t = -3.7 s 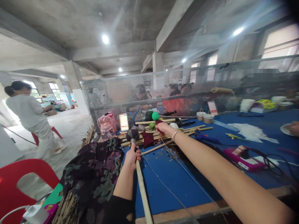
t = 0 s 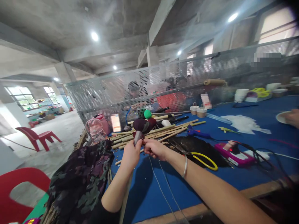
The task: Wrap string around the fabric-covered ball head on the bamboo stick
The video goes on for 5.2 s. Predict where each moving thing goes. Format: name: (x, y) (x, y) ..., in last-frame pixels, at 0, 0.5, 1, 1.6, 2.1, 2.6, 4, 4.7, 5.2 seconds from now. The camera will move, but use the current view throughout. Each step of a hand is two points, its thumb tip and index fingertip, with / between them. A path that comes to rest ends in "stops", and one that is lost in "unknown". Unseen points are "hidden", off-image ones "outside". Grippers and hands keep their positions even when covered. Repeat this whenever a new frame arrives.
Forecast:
bamboo stick with fabric ball head: (132, 167) (137, 173) (149, 176) (140, 173) (143, 171) (139, 172) (139, 174) (138, 176) (142, 176)
thin grey string: (158, 182) (159, 185) (160, 187) (158, 183) (158, 184) (158, 183) (159, 186) (159, 187) (160, 189)
left hand: (142, 140)/(140, 145) (137, 140)/(142, 151) (147, 147)/(144, 148) (145, 151)/(140, 150) (147, 151)/(150, 154) (145, 152)/(141, 148) (144, 150)/(139, 148) (146, 151)/(140, 148) (146, 151)/(146, 151)
right hand: (145, 151)/(140, 147) (143, 147)/(147, 149) (144, 146)/(147, 147) (147, 146)/(149, 148) (147, 146)/(145, 149) (145, 145)/(146, 148) (144, 147)/(148, 149) (146, 145)/(150, 147) (146, 147)/(149, 148)

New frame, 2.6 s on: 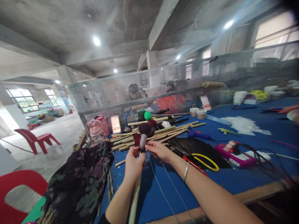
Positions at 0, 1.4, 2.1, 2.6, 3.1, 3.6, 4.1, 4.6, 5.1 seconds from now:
bamboo stick with fabric ball head: (139, 173) (139, 176) (139, 177) (142, 177) (137, 179) (139, 172) (141, 177) (140, 175) (141, 180)
thin grey string: (159, 184) (160, 187) (160, 189) (161, 191) (160, 189) (162, 189) (161, 190) (160, 188) (162, 193)
left hand: (145, 152)/(141, 149) (145, 150)/(139, 148) (146, 151)/(140, 148) (147, 152)/(147, 152) (143, 149)/(142, 151) (142, 149)/(147, 152) (146, 151)/(144, 149) (143, 149)/(142, 148) (151, 155)/(144, 151)

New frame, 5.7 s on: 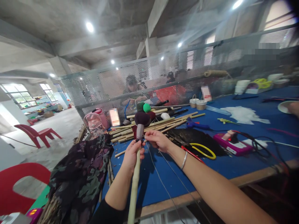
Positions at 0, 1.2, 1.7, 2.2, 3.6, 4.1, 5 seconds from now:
bamboo stick with fabric ball head: (137, 167) (137, 166) (137, 165) (143, 170) (138, 168) (141, 169) (142, 169)
left hand: (143, 141)/(141, 141) (142, 141)/(140, 141) (141, 140)/(141, 141) (149, 145)/(144, 140) (144, 142)/(141, 142) (148, 143)/(142, 141) (144, 142)/(149, 147)

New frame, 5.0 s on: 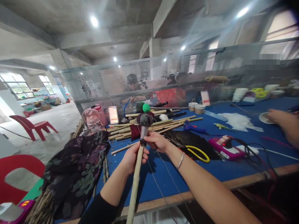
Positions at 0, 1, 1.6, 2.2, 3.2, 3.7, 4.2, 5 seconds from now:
bamboo stick with fabric ball head: (138, 167) (131, 168) (136, 170) (131, 168) (133, 167) (138, 167) (133, 168) (139, 166)
left hand: (141, 141)/(146, 146) (139, 139)/(136, 142) (146, 145)/(140, 143) (139, 140)/(137, 142) (143, 141)/(141, 142) (139, 136)/(145, 143) (137, 138)/(138, 141) (138, 137)/(138, 136)
right hand: (145, 138)/(145, 139) (142, 136)/(146, 139) (140, 138)/(142, 141) (141, 137)/(145, 139) (141, 138)/(141, 138) (143, 140)/(144, 142) (135, 145)/(137, 147) (139, 145)/(145, 147)

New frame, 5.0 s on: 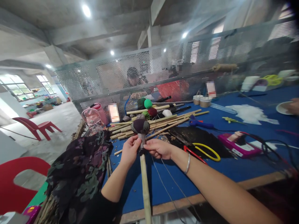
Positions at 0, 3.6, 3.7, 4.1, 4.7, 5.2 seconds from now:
bamboo stick with fabric ball head: (143, 169) (141, 177) (141, 177) (142, 177) (143, 165) (138, 171)
thin grey string: (162, 180) (165, 189) (165, 190) (165, 190) (161, 178) (161, 179)
right hand: (143, 146)/(149, 148) (140, 149)/(144, 150) (140, 149)/(144, 150) (139, 149)/(143, 151) (146, 134)/(147, 139) (147, 136)/(151, 138)

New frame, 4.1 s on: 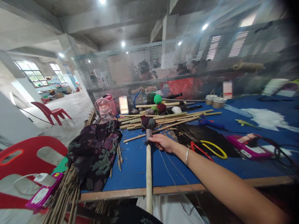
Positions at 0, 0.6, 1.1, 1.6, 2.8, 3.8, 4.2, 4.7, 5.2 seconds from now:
bamboo stick with fabric ball head: (149, 163) (152, 152) (147, 157) (155, 155) (152, 154) (147, 153) (151, 154) (146, 152) (152, 153)
thin grey string: (171, 175) (168, 165) (168, 166) hidden (167, 166) stops
right hand: (149, 139)/(152, 141) (157, 126)/(157, 131) (158, 127)/(161, 130) unknown

